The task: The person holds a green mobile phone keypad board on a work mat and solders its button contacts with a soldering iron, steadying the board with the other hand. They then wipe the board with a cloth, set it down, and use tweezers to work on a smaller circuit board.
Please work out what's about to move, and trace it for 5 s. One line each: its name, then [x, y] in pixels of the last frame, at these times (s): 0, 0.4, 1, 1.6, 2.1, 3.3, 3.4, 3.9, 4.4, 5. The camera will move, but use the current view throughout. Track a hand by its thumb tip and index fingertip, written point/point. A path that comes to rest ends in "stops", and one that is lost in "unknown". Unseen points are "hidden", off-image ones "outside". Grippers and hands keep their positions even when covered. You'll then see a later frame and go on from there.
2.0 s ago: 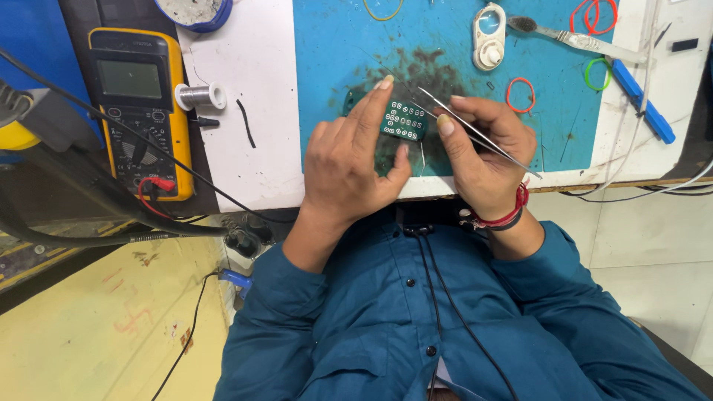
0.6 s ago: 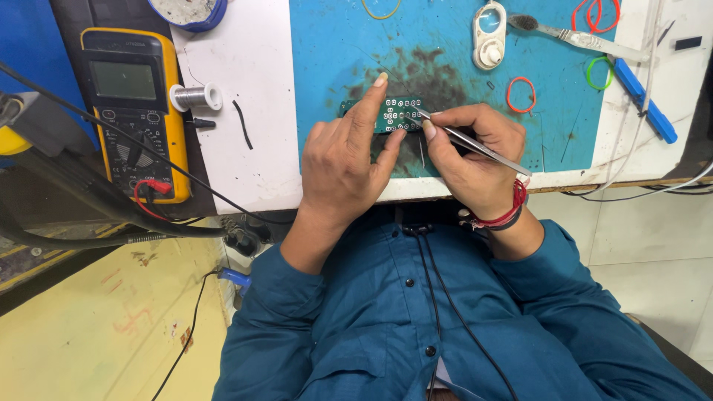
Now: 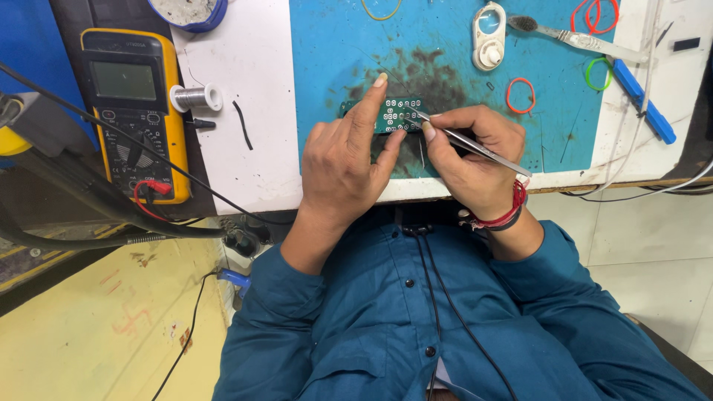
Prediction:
metal tweezers: [472, 144] [473, 142] [473, 141] [475, 143] [480, 144] [492, 132] [484, 130] [465, 133] [446, 101] [475, 93]
left hand: [402, 135]/[380, 76] [402, 133]/[379, 75] [403, 132]/[380, 74] [402, 132]/[379, 74] [402, 132]/[379, 75] [391, 113]/[389, 87] [393, 113]/[383, 78] [395, 129]/[380, 95] stops
right hand: [430, 126]/[438, 119] [430, 125]/[437, 118] [431, 124]/[438, 117] [434, 126]/[442, 121] [436, 125]/[446, 122] [468, 121]/[479, 103] [456, 119]/[464, 102] [427, 118]/[435, 105] [407, 95]/[425, 77] [420, 83]/[435, 77]

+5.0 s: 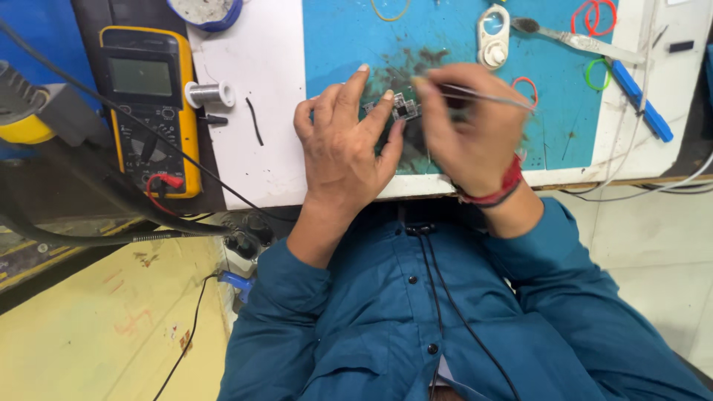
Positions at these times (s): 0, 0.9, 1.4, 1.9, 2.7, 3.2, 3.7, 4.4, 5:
metal tweezers: [477, 95] [505, 103] [483, 115] [484, 116] [481, 115] [482, 115] [485, 113] stops
left hand: [399, 125]/[388, 94] [400, 131]/[387, 120] [402, 131]/[391, 98] stops
right hand: [423, 85]/[438, 79] [470, 99]/[480, 88] [443, 112]/[451, 100] [441, 111]/[449, 103] [441, 110]/[448, 103] [441, 110]/[447, 103] [443, 108]/[450, 101] stops

